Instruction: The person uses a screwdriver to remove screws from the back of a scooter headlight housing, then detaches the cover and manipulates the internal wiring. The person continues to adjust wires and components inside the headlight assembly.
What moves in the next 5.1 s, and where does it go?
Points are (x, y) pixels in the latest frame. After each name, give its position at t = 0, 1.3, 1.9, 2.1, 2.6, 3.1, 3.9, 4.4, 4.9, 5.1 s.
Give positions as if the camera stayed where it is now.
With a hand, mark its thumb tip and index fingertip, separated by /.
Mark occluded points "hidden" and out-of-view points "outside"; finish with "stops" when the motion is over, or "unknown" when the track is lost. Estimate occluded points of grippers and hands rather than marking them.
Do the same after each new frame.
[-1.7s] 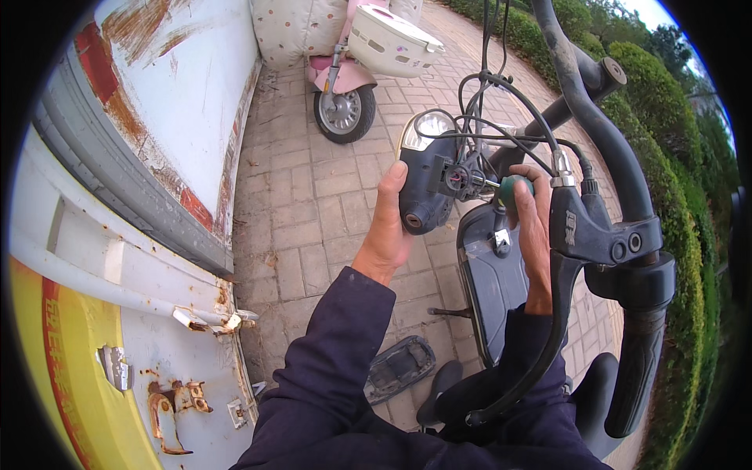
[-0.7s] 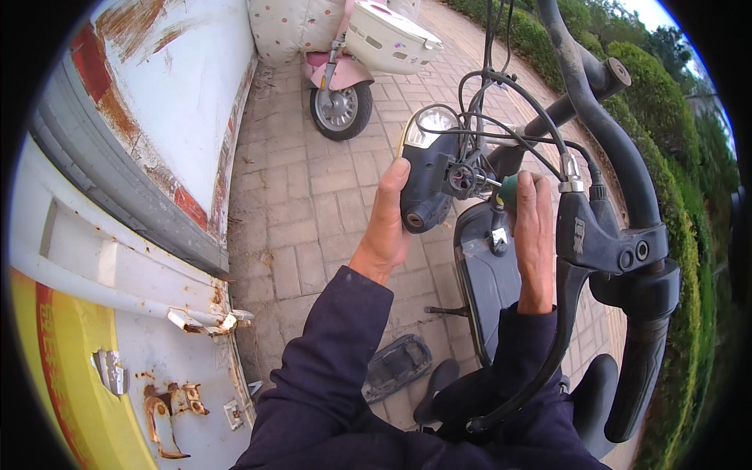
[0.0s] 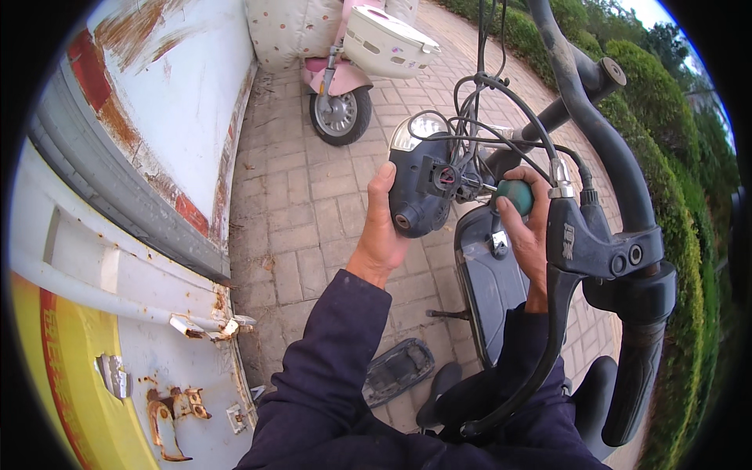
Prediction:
right hand: (503, 191)/(509, 172) (510, 190)/(516, 169) (511, 185)/(515, 171) (503, 183)/(508, 171) (505, 182)/(516, 170) (508, 168)/(512, 153) (507, 187)/(513, 171) (506, 177)/(509, 161) (508, 182)/(508, 167) (526, 174)/(522, 166)

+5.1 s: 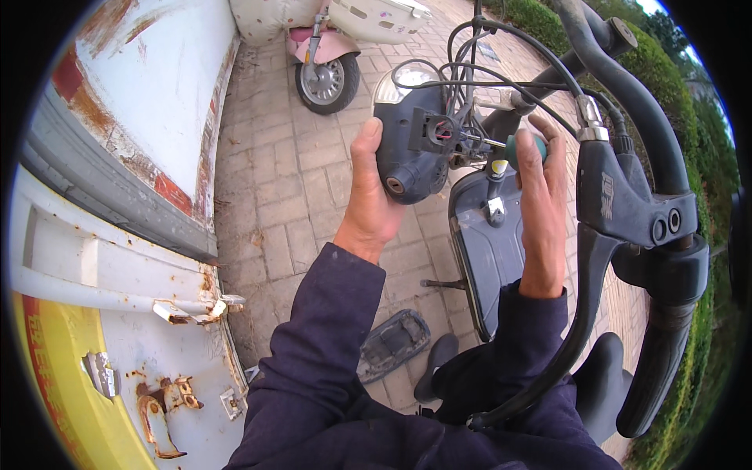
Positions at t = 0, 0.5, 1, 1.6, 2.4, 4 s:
green-handled screwdriver: (515, 148) (511, 146) (516, 151) (515, 149) (515, 147) (534, 148)
black and chrome headlight housing: (411, 133) (410, 135) (409, 137) (405, 137) (406, 136) (391, 134)
left hand: (361, 117)/(418, 107) (357, 116)/(420, 108) (357, 115)/(420, 109) (356, 114)/(418, 107) (359, 114)/(418, 108) (332, 114)/(402, 99)
right hand: (529, 134)/(524, 127) (509, 137)/(514, 115) (517, 143)/(518, 122) (531, 141)/(520, 126) (525, 136)/(519, 119) (552, 136)/(547, 123)

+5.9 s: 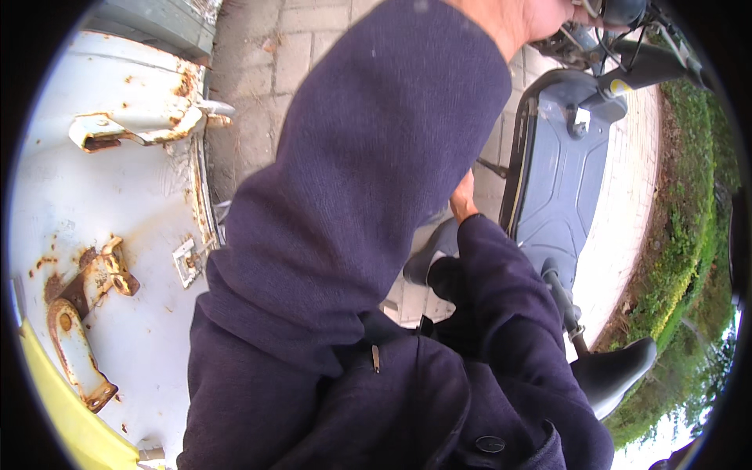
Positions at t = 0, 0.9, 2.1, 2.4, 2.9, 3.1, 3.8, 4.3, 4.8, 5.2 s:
green-handled screwdriver: hidden hidden hidden (482, 148) (651, 149) (657, 106) (660, 120) (640, 108) (659, 115) (658, 106)
black and chrome headlight housing: hidden outside (649, 34) hidden hidden hidden hidden hidden hidden hidden
yellow and white oval headlight cover: hidden outside (593, 22) outside outside outside (613, 15) (588, 43) (594, 47) (584, 37)
right hand: (439, 167)/(445, 165) (432, 170)/(440, 169) (444, 174)/(450, 177) (474, 140)/(474, 144) (636, 116)/(667, 117) (648, 71)/(661, 69) (661, 73)/(645, 61) (640, 71)/(639, 63) (645, 71)/(676, 73) (642, 58)/(659, 63)

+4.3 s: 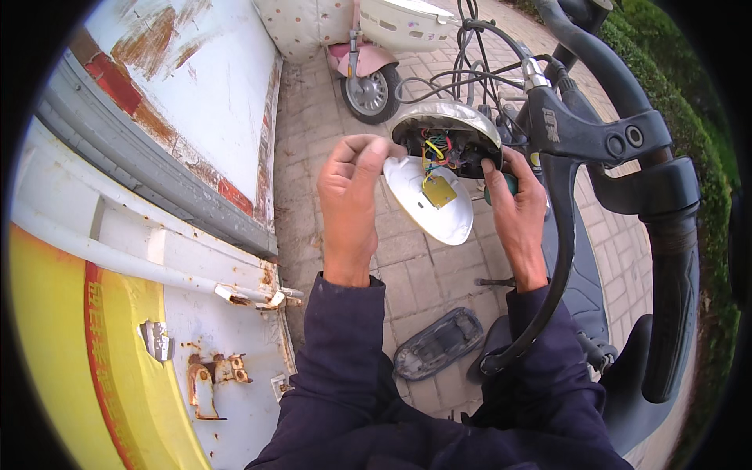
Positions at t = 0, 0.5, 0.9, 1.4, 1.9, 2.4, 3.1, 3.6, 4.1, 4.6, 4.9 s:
green-handled screwdriver: (508, 184) (495, 189) (497, 181) (501, 180) (496, 184) (522, 197) (558, 216) (564, 217) (569, 217) hidden hidden
black and chrome headlight housing: (447, 139) (447, 139) (443, 133) (443, 136) (431, 129) (485, 127) (460, 140) (474, 142) (518, 144) (471, 145) (451, 146)
yellow and white oval headlight cover: (429, 200) (434, 196) (432, 191) (431, 193) (442, 203) (482, 196) (481, 210) (490, 196) (523, 193) (478, 184) (472, 195)
left hand: (377, 141)/(391, 144) (433, 179)/(421, 154) (430, 165)/(418, 157) (424, 158)/(417, 152) (429, 171)/(422, 162) (361, 133)/(359, 112) (432, 167)/(426, 128) (442, 153)/(435, 125) (480, 153)/(469, 127) (430, 154)/(423, 121) (424, 169)/(410, 139)
right hand: (488, 164)/(492, 154) (471, 174)/(487, 149) (468, 166)/(483, 151) (471, 166)/(481, 150) (473, 168)/(483, 151) (501, 163)/(490, 158) (523, 213)/(526, 180) (537, 225)/(546, 207) (551, 226)/(561, 206) (523, 115)/(530, 95) (473, 52)/(477, 57)

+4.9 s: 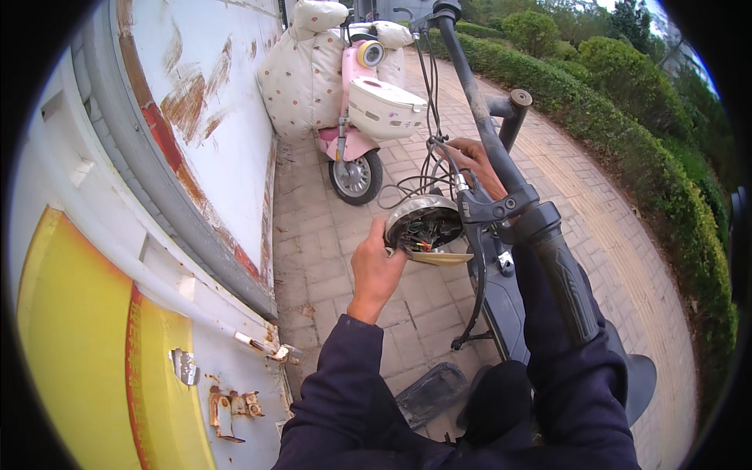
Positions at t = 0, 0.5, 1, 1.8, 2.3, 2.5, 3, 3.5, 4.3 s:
green-handled screwdriver: hidden hidden hidden (505, 233) (503, 288) (498, 289) (491, 289) (490, 287) (561, 187)
black and chrome headlight housing: (424, 223) (445, 227) (437, 223) (455, 221) (467, 220) stops
yellow and white oval headlight cover: (439, 257) (466, 254) (464, 253) (460, 245) stops
left hand: (404, 242)/(393, 220) (433, 238)/(420, 216) (429, 234)/(418, 211) (528, 333)/(566, 243) (488, 220)/(455, 159) (449, 209)/(438, 164) (436, 209)/(427, 171) (459, 220)/(453, 181) (481, 221)/(490, 194)
right hand: (437, 153)/(441, 152) (455, 156)/(458, 161) (456, 160)/(460, 165) (522, 210)/(507, 213) (529, 270)/(502, 272) (518, 274)/(496, 278) (506, 272)/(489, 279) (503, 275)/(492, 277) (579, 180)/(559, 179)

